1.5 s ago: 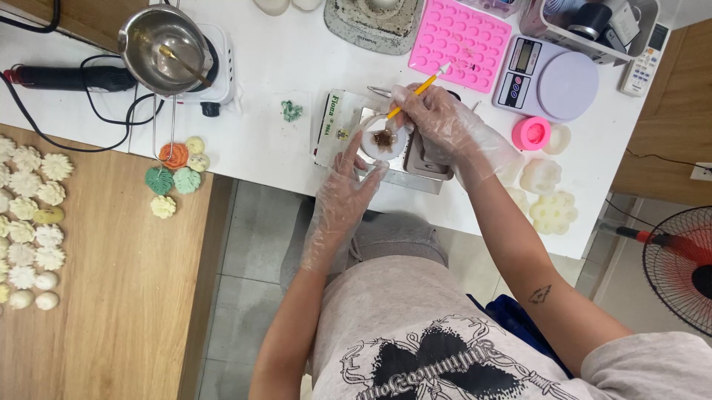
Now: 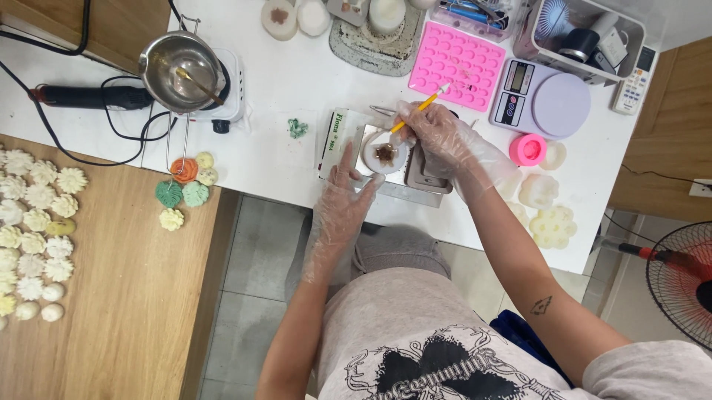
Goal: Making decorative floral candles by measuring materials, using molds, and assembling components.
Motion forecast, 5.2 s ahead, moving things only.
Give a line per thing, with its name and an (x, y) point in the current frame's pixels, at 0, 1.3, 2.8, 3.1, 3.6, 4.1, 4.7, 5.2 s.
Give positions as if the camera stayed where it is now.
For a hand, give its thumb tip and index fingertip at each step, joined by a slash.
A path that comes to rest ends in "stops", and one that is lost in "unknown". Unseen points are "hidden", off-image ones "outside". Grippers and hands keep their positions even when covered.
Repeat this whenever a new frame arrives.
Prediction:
yellow sculpting tool with white tips: (419, 108) (360, 72) (253, 37) (373, 22) (498, 83) (487, 73) (297, 194) (235, 157)
left hand: (381, 182)/(346, 141) (274, 227)/(225, 199) (174, 187)/(143, 169) (237, 183)/(221, 167) (360, 185)/(350, 154) (368, 201)/(354, 181) (229, 210)/(204, 209) (199, 226)/(161, 221)
right hand: (402, 108)/(397, 127) (346, 69)/(348, 96) (228, 36)/(241, 40) (361, 7)/(364, 17) (489, 77)/(472, 97) (480, 65)/(471, 88) (275, 195)/(277, 189) (235, 176)/(236, 154)

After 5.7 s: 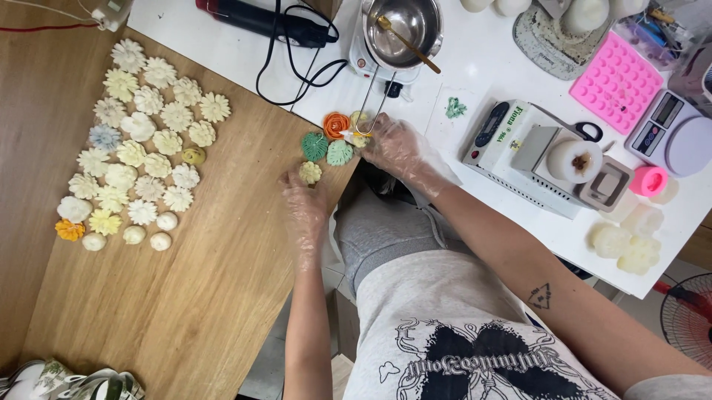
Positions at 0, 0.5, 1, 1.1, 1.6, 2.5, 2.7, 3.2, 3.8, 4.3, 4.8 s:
yellow sculpting tool with white tips: (365, 134) (429, 150) (425, 18) (405, 20) (442, 51) (364, 145) (368, 139) (371, 133) (373, 141) (370, 139) (478, 39)
pale yellow wax flower: (310, 172) (308, 173) (281, 171) (277, 171) (293, 158) (341, 134) (380, 66) (407, 46) (398, 39) stops
speckled pale yellow wax piece: (359, 139) (413, 141) (418, 29) (405, 32) (405, 61) stops
small pale yellow wax disc: (359, 120) (359, 120) (359, 120) (359, 120) (359, 120) hidden hidden hidden hidden hidden (456, 41)
left hand: (325, 181)/(296, 160) (322, 175)/(299, 169) (261, 187)/(294, 157) (250, 182)/(286, 160) (311, 171)/(270, 143) (354, 149)/(330, 120) (388, 94)/(380, 47) (400, 45)/(411, 4) (336, 156)/(323, 130) (339, 164)/(327, 138) (322, 170)/(310, 147)
right hand: (361, 152)/(364, 124) (423, 137)/(399, 143) (415, 43)/outside (406, 46)/(402, 7) (415, 52)/(429, 36) (369, 147)/(371, 132) (377, 146)/(384, 130) (374, 150)/(378, 138) (358, 161)/(380, 132) (367, 143)/(379, 129) (466, 27)/(467, 24)

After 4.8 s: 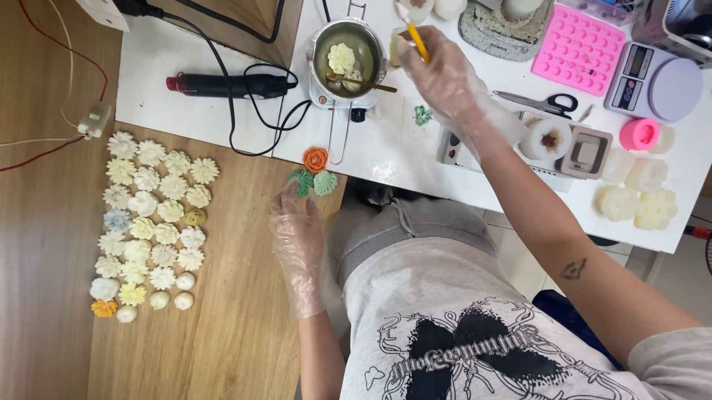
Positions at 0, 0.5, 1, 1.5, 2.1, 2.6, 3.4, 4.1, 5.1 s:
yellow sculpting tool with white tips: (418, 41) (401, 13) (641, 103) (667, 172) (663, 127) (603, 80) (576, 103) (569, 113) (573, 74)
small pale yellow wax disc: (397, 50) (371, 53) stops
left hand: (310, 197)/(293, 180) (297, 200)/(281, 184) (346, 184)/(331, 162) (443, 206)/(421, 159) (536, 203)/(505, 160) (525, 187)/(490, 152) (525, 181)/(493, 148) (524, 183)/(496, 149) (511, 196)/(487, 167)
right hand: (401, 36)/(406, 28) (389, 24)/(400, 24) outside/(675, 77) outside outside (671, 83)/(642, 91) (620, 85)/(601, 96) (625, 98)/(600, 110) (616, 66)/(601, 63)

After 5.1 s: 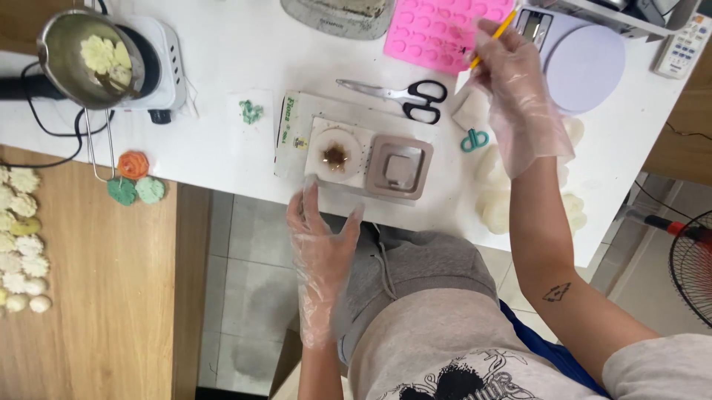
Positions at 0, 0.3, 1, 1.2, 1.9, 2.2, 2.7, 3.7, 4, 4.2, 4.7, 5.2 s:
yellow sculpting tool with white tips: (493, 39) (474, 33) (464, 23) (456, 22) stops
round white mold with brown flower center: (335, 156) (335, 156) (335, 156) (335, 156) (327, 155) (327, 155) (320, 152) (242, 42) outside outside outside outside
left hand: (357, 214)/(311, 183) (361, 228)/(313, 194) (326, 204)/(293, 157) (327, 189)/(300, 133) (321, 183)/(320, 125) (323, 184)/(323, 126) (316, 182)/(312, 126) (247, 84)/(226, 16) (195, 40)/outside (166, 11)/outside (158, 3)/outside (160, 3)/outside
right hand: (482, 33)/(474, 28) (471, 34)/(471, 28) (474, 53)/(482, 19) (426, 140)/(434, 89) (344, 181)/(342, 125) (344, 185)/(345, 125) (335, 185)/(339, 124) (279, 85)/(266, 11) (225, 43)/outside (199, 18)/outside (196, 17)/outside (214, 34)/outside

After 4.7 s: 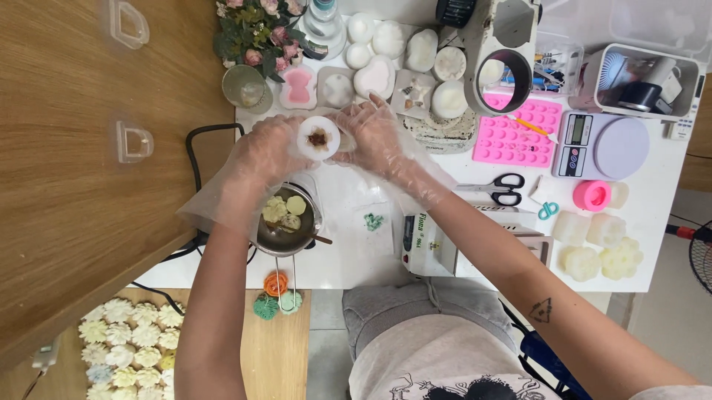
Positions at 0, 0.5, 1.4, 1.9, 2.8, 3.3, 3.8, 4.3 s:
round white mold with brown flower center: (318, 138) (306, 137) (309, 130) (308, 131) (310, 118) stops
left hand: (314, 164)/(299, 125) (319, 166)/(302, 119) (304, 163)/(295, 123) (296, 150)/(294, 121) (288, 122)/(276, 101) (346, 146)/(335, 112) (557, 356)/(512, 304) (614, 399)/(554, 348)
right hand: (332, 162)/(330, 113) (328, 162)/(319, 118) (320, 149)/(320, 112) (322, 141)/(323, 111) (424, 230)/(427, 202) (589, 306)/(599, 290) outside outside

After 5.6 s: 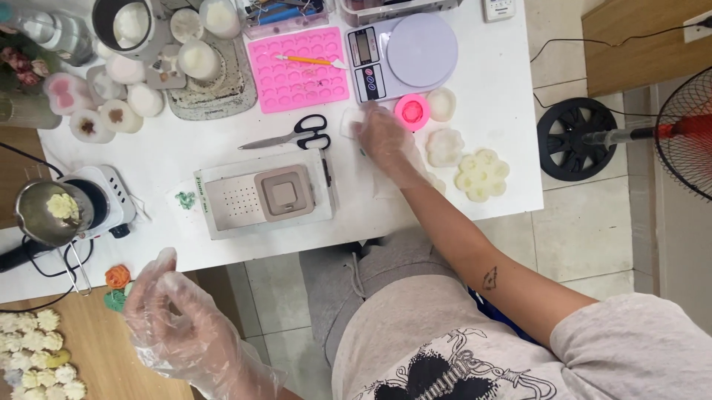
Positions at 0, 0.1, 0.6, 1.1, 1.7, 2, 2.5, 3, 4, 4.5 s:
small white paper square: (353, 124) (353, 123) (418, 61) (464, 39) (458, 61) (458, 61) (458, 61) (458, 61) (458, 61) hidden
small teal-handled scissors: (360, 143) (360, 143) (360, 143) (360, 143) (360, 143) (360, 143) (360, 143) (360, 143) outside hidden
left hand: (168, 272)/(177, 262) (178, 270)/(187, 262) (169, 276)/(179, 276) (179, 269)/(179, 261) (202, 266)/(207, 269) (202, 270)/(205, 267) (226, 257)/(225, 253) (198, 293)/(192, 282) (196, 306)/(185, 310) (216, 306)/(209, 307)
right hand: (353, 125)/(363, 104) (351, 123)/(368, 102) (436, 71)/(430, 42) (454, 49)/(462, 25) (344, 84)/(360, 82) (360, 78)/(364, 82) (640, 115)/(637, 138) (371, 128)/(364, 126) outside outside

